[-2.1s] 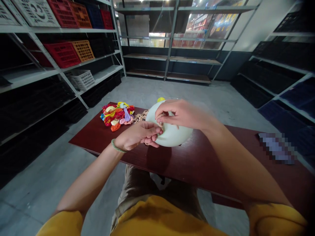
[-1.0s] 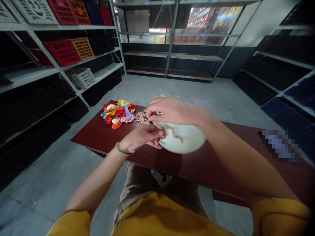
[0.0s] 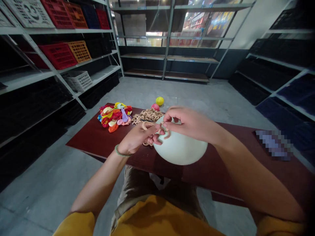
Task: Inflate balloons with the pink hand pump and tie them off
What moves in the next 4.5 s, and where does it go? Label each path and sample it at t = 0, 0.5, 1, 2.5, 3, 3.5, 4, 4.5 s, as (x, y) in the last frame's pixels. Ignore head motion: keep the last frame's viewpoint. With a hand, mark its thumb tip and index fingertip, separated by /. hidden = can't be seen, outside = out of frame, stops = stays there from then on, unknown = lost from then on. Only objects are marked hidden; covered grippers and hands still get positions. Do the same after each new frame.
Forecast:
white inflated balloon: (181, 141) (181, 112) (183, 103) (180, 100) (179, 104) (181, 110) (178, 112) (179, 109)
short beige cord: (158, 129) (162, 117) (164, 114) (163, 115) (161, 117) (160, 119) (162, 118) (157, 119)
left hand: (161, 125)/(163, 134) (161, 113)/(163, 117) (170, 111)/(168, 115) (166, 116)/(168, 114) (165, 118)/(163, 115) (165, 119)/(162, 118) (161, 115)/(160, 114) (159, 116)/(157, 116)
right hand: (165, 123)/(167, 127) (174, 120)/(172, 124) (174, 124)/(172, 128) (173, 117)/(173, 119) (172, 114)/(168, 114) (174, 116)/(172, 120) (183, 116)/(178, 121) (172, 122)/(170, 114)

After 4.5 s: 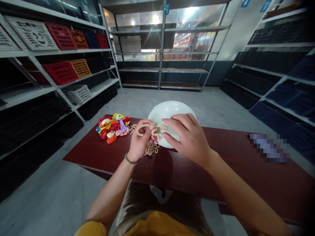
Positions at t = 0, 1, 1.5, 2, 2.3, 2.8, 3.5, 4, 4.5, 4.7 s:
white inflated balloon: (172, 119) (171, 120) (170, 106) (172, 112) (181, 106) (181, 86) (159, 118) stops
purple balloon: (123, 127) (123, 127) (123, 127) (123, 127) (123, 127) (123, 127) (122, 126) (121, 126) (126, 124) (132, 128)
short beige cord: (153, 129) (152, 127) (148, 123) (160, 135) (166, 121) (175, 100) hidden hidden hidden hidden
left hand: (154, 126)/(153, 126) (151, 123)/(150, 123) (148, 123)/(145, 124) (162, 133)/(160, 135) (164, 118)/(158, 108) (169, 99)/(164, 93) (124, 121)/(126, 121) (112, 136)/(115, 135) (112, 135)/(115, 133) (122, 132)/(128, 129)
right hand: (166, 132)/(163, 124) (168, 129)/(164, 129) (189, 122)/(201, 113) (186, 119)/(192, 111) (191, 114)/(202, 108) (187, 99)/(195, 94) (143, 114)/(142, 114) (120, 130)/(119, 128) (125, 118)/(124, 119) (130, 120)/(128, 122)

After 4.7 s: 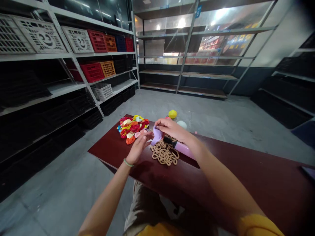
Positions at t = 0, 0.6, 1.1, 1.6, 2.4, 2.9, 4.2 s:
purple balloon: (157, 135) (177, 147) (162, 144) (153, 137) (156, 137) (158, 138) (145, 123)
pink hand pump: (183, 149) (183, 149) (181, 148) (191, 153) (189, 171) (186, 171) (197, 184)
left hand: (146, 137)/(151, 134) (182, 160)/(182, 162) (164, 144)/(166, 144) (155, 137)/(157, 134) (159, 136)/(161, 133) (163, 138)/(163, 135) (160, 131)/(159, 134)
right hand: (156, 127)/(154, 128) (177, 136)/(174, 137) (186, 151)/(183, 143) (195, 162)/(190, 147) (195, 181)/(188, 162) (191, 179)/(186, 160) (205, 197)/(200, 177)

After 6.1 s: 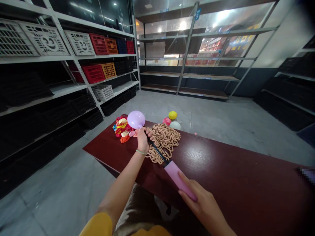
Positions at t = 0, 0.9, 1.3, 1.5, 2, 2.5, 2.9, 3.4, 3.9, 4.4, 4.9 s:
pink hand pump: (177, 177) (179, 175) (168, 163) (171, 166) (176, 168) (173, 167) (187, 176) (171, 164) (187, 178) (170, 166) (189, 184)
left hand: (148, 127)/(146, 130) (145, 124)/(143, 127) (152, 131)/(151, 135) (147, 126)/(147, 130) (144, 125)/(143, 130) (150, 129)/(149, 133) (149, 127)/(149, 131) (154, 131)/(154, 136) (152, 126)/(151, 130) (154, 132)/(154, 137) (151, 126)/(151, 130)
right hand: (183, 190)/(180, 171) (184, 187)/(181, 169) (172, 174)/(170, 157) (177, 181)/(174, 162) (182, 179)/(178, 162) (180, 180)/(176, 163) (194, 189)/(189, 170) (175, 177)/(174, 160) (193, 192)/(188, 174) (174, 179)/(172, 162) (196, 199)/(190, 180)

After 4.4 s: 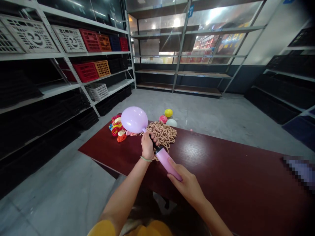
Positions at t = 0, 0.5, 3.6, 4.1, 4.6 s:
pink hand pump: (167, 162) (185, 178) (173, 166) (171, 167) (165, 163)
left hand: (150, 130)/(151, 134) (147, 124)/(147, 128) (148, 132)/(148, 136) stops
right hand: (171, 174)/(169, 158) (192, 192)/(186, 174) (180, 177)/(175, 162) (178, 180)/(173, 164) (170, 173)/(167, 158)

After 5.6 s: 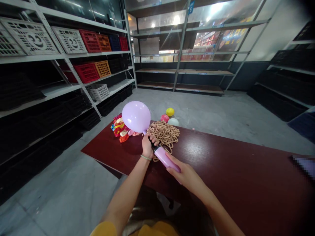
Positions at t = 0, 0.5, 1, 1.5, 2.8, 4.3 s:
purple balloon: (136, 117) (135, 116) (135, 116) (134, 116) (160, 112) (221, 130)
pink hand pump: (165, 159) (183, 177) (165, 158) (181, 171) (184, 157) (184, 157)
left hand: (151, 133)/(150, 136) (150, 132)/(149, 135) (150, 132)/(149, 135) (148, 131)/(150, 134) (161, 139)/(161, 143) (168, 133)/(169, 131)
right hand: (169, 168)/(166, 153) (191, 190)/(185, 169) (168, 168)/(166, 152) (188, 183)/(184, 165) (193, 151)/(190, 139) (181, 140)/(179, 128)

